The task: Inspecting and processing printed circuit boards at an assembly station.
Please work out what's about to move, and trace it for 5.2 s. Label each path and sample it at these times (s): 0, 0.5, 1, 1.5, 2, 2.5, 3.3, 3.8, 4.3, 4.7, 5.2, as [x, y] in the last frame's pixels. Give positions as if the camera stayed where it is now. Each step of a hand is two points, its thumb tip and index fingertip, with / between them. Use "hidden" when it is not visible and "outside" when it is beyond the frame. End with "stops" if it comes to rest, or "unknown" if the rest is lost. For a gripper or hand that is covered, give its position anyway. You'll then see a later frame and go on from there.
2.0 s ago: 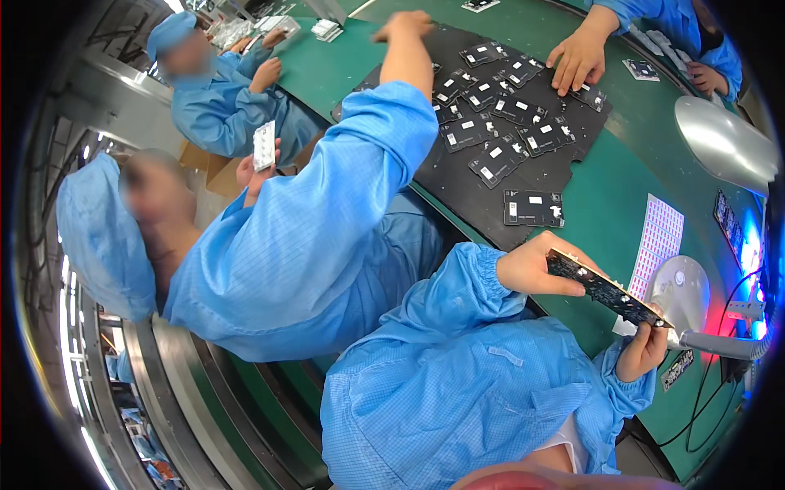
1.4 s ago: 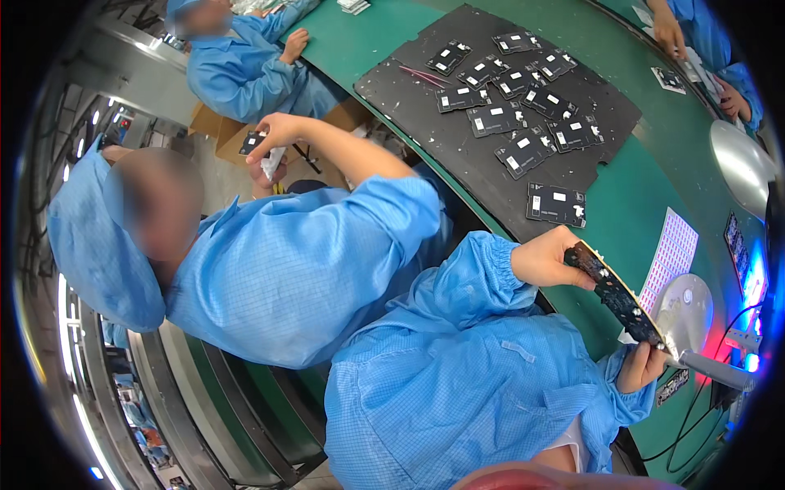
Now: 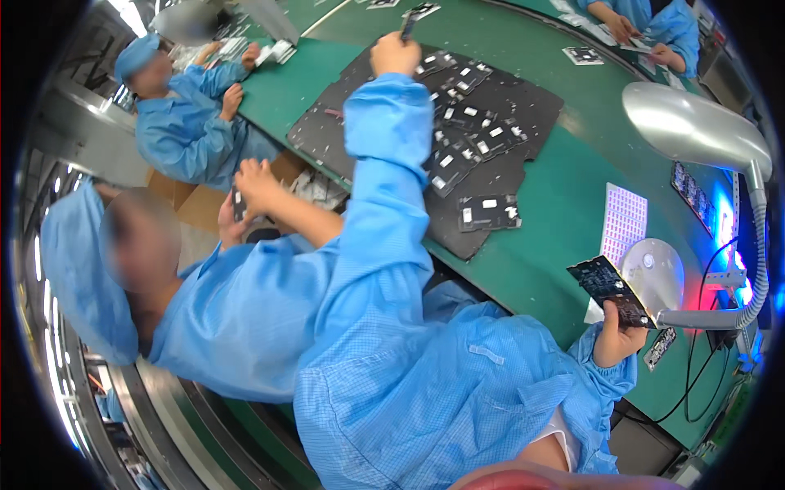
black three-section circuit board panel: [610, 292] [614, 290] [617, 288] [618, 328] [606, 328] [616, 325] [645, 336] [641, 307] [635, 332] [622, 325] [638, 368]
small black circuit board: [408, 27] [404, 37] [400, 48] [396, 58] stops
small black circuit board: hidden hidden hidden hidden hidden hidden [611, 319] [292, 139] [363, 36] [369, 50] [369, 50]
left hand: [417, 40]/[407, 42] [420, 49]/[407, 38] outside [571, 342]/[627, 282] [575, 342]/[605, 320] [586, 332]/[619, 319] [603, 324]/[634, 289] [325, 111]/[328, 107] [374, 45]/[353, 54] [356, 4]/[337, 10] [579, 386]/[633, 352]

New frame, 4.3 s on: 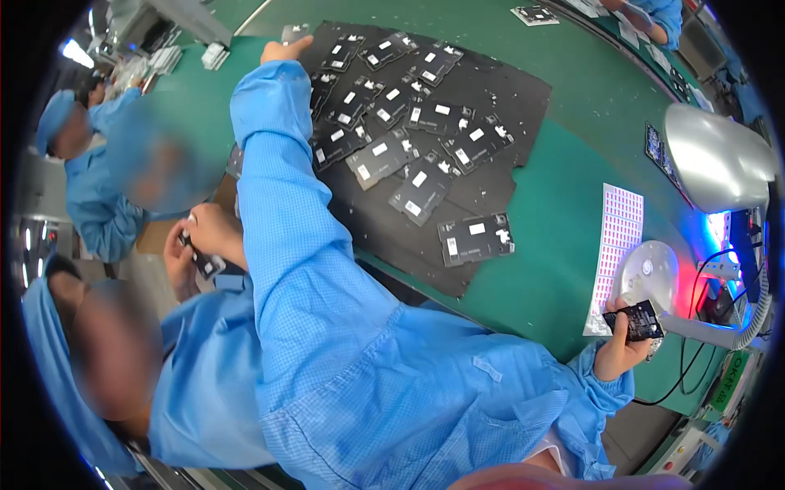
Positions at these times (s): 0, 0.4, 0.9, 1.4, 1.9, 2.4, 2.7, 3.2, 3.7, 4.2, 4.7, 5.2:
black three-section circuit board panel: [634, 322] [622, 320] [641, 355] [561, 388] [472, 310] [341, 216] [408, 131] [492, 87] [492, 87] hidden hidden hidden
small black circuit board: [296, 34] [304, 49] [304, 49] hidden hidden hidden hidden hidden hidden hidden hidden hidden
black four-section circuit board panel: [662, 153] [662, 153] [662, 153] [662, 153] [662, 153] [662, 153] [662, 153] [662, 153] [662, 153] [662, 153] [662, 153] [631, 129]
left hand: [309, 42]/[286, 56] outside/[264, 9] [600, 417]/[650, 380] [510, 435]/[553, 399] [461, 368]/[443, 324] [368, 227]/[338, 225] [428, 139]/[394, 115] [498, 75]/[479, 45] [477, 265]/[479, 198] [450, 222]/[429, 171] [639, 154]/[653, 118] [633, 129]/[647, 96]
right hand: [623, 317]/[633, 306] [609, 313]/[621, 298] [650, 319]/[669, 286] [521, 400]/[583, 301] [509, 377]/[526, 341] [532, 374]/[533, 364] [548, 354]/[545, 348] [574, 343]/[574, 338] [577, 338]/[576, 332] [572, 355]/[574, 353] [584, 354]/[591, 352] [583, 352]/[591, 347]

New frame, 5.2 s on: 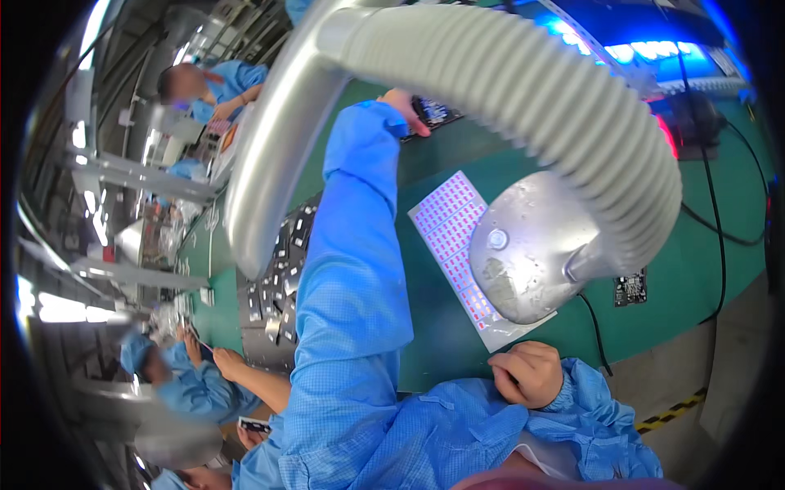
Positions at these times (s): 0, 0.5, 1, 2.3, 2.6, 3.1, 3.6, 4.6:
black four-section circuit board panel: [435, 113] [452, 110] [445, 115] [453, 175] [437, 152] [429, 116] [356, 91] [385, 113]
left hand: [434, 112]/[417, 72] [404, 100]/[405, 103] [420, 128]/[407, 123] [415, 160]/[411, 169] [410, 151]/[406, 155] [415, 128]/[407, 124] [364, 102]/[367, 93] [452, 117]/[421, 98]
right hand: [503, 368]/[500, 361] [501, 364]/[498, 360] [490, 360]/[490, 356] [479, 361]/[479, 356] [480, 365]/[482, 359] [487, 361]/[488, 358] stops

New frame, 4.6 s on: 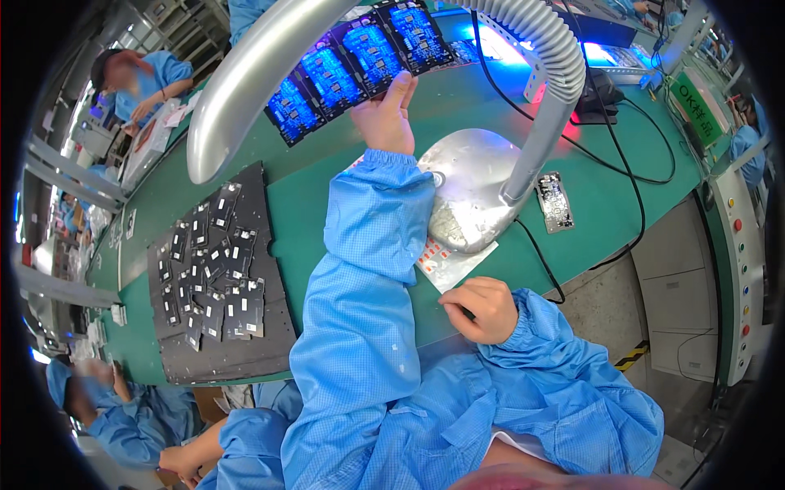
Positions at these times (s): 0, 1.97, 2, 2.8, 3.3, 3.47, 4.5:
black four-section circuit board panel: [353, 66] [366, 292] [373, 290] [408, 314] [417, 317] [415, 319] [419, 335]
left hand: [409, 75]/[382, 61] [392, 324]/[364, 275] [381, 338]/[352, 280] [341, 335]/[299, 305] [366, 336]/[330, 322] [365, 338]/[332, 326] [368, 348]/[337, 349]
right hand: [453, 305]/[450, 300] [465, 263]/[445, 244] [472, 263]/[453, 245] [499, 284]/[486, 277] [523, 274]/[511, 242] [522, 268]/[507, 238] [473, 286]/[474, 245]

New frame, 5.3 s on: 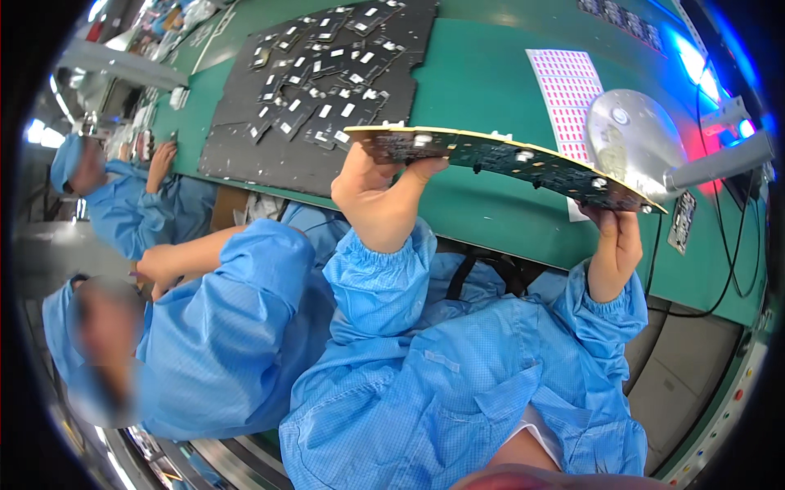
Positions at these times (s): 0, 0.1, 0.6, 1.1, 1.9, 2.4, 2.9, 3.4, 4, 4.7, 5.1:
black four-section circuit board panel: [509, 159] [510, 149] [582, 177] [575, 189] [581, 159] [618, 177] [605, 187] [592, 246] [612, 190] [606, 203] [601, 198]
small black circuit board: hidden hidden [278, 38] [225, 72] hidden hidden hidden hidden hidden hidden hidden
left hand: [435, 157]/[409, 126] [435, 151]/[408, 121] [307, 45]/[282, 45] [238, 78]/[216, 98] [481, 141]/[521, 96] [604, 186]/[605, 161] [571, 208]/[587, 181] [552, 227]/[578, 198] [361, 5]/[341, 1] [494, 125]/[522, 65] [573, 209]/[590, 189]
right hand: [607, 214]/[603, 191] [610, 208]/[607, 184] [628, 211]/[629, 185] [624, 210]/[622, 189] [621, 205]/[613, 183] [657, 237]/[651, 212] [644, 235]/[650, 216] [643, 250]/[642, 215] [609, 228]/[625, 215] [614, 231]/[626, 208] [601, 247]/[626, 201]

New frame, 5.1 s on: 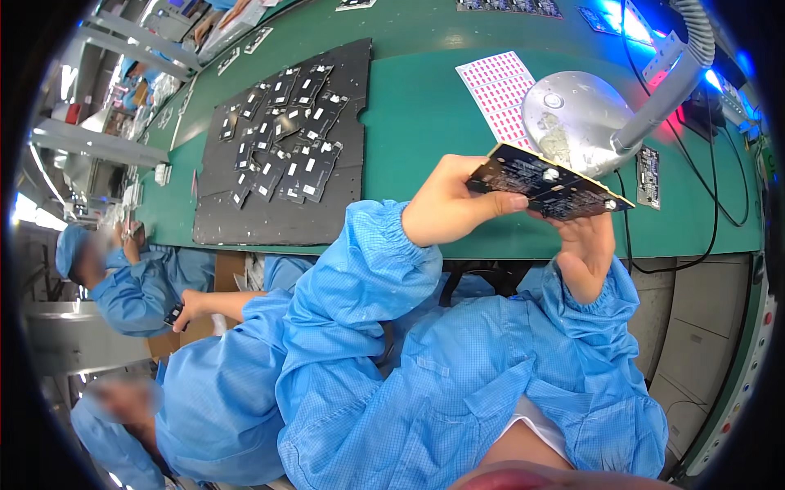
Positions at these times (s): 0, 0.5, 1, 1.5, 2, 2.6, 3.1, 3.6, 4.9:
black four-section circuit board panel: [546, 186] [629, 165] [574, 192] [530, 190] [559, 227] [288, 75] [307, 66] [344, 56] hidden
small black circuit board: hidden [502, 89] [208, 145] hidden hidden hidden hidden hidden hidden
black four-section circuit board panel: [508, 6] [508, 6] [508, 6] [508, 6] [508, 6] [508, 6] [508, 6] [508, 6] outside
left hand: [520, 205]/[533, 181] [475, 108]/[472, 69] [206, 140]/[205, 154] [263, 128]/[267, 130] [529, 277]/[586, 205] [303, 69]/[294, 73] [315, 82]/[282, 68] [356, 60]/[322, 68] [432, 12]/outside
right hand: [561, 232]/[573, 181] [602, 163]/[631, 147] [551, 203]/[569, 179] [519, 208]/[524, 183] [521, 246]/[518, 223] [558, 203]/[535, 176] [545, 200]/[534, 176] [536, 208]/[527, 197] [499, 234]/[497, 218]

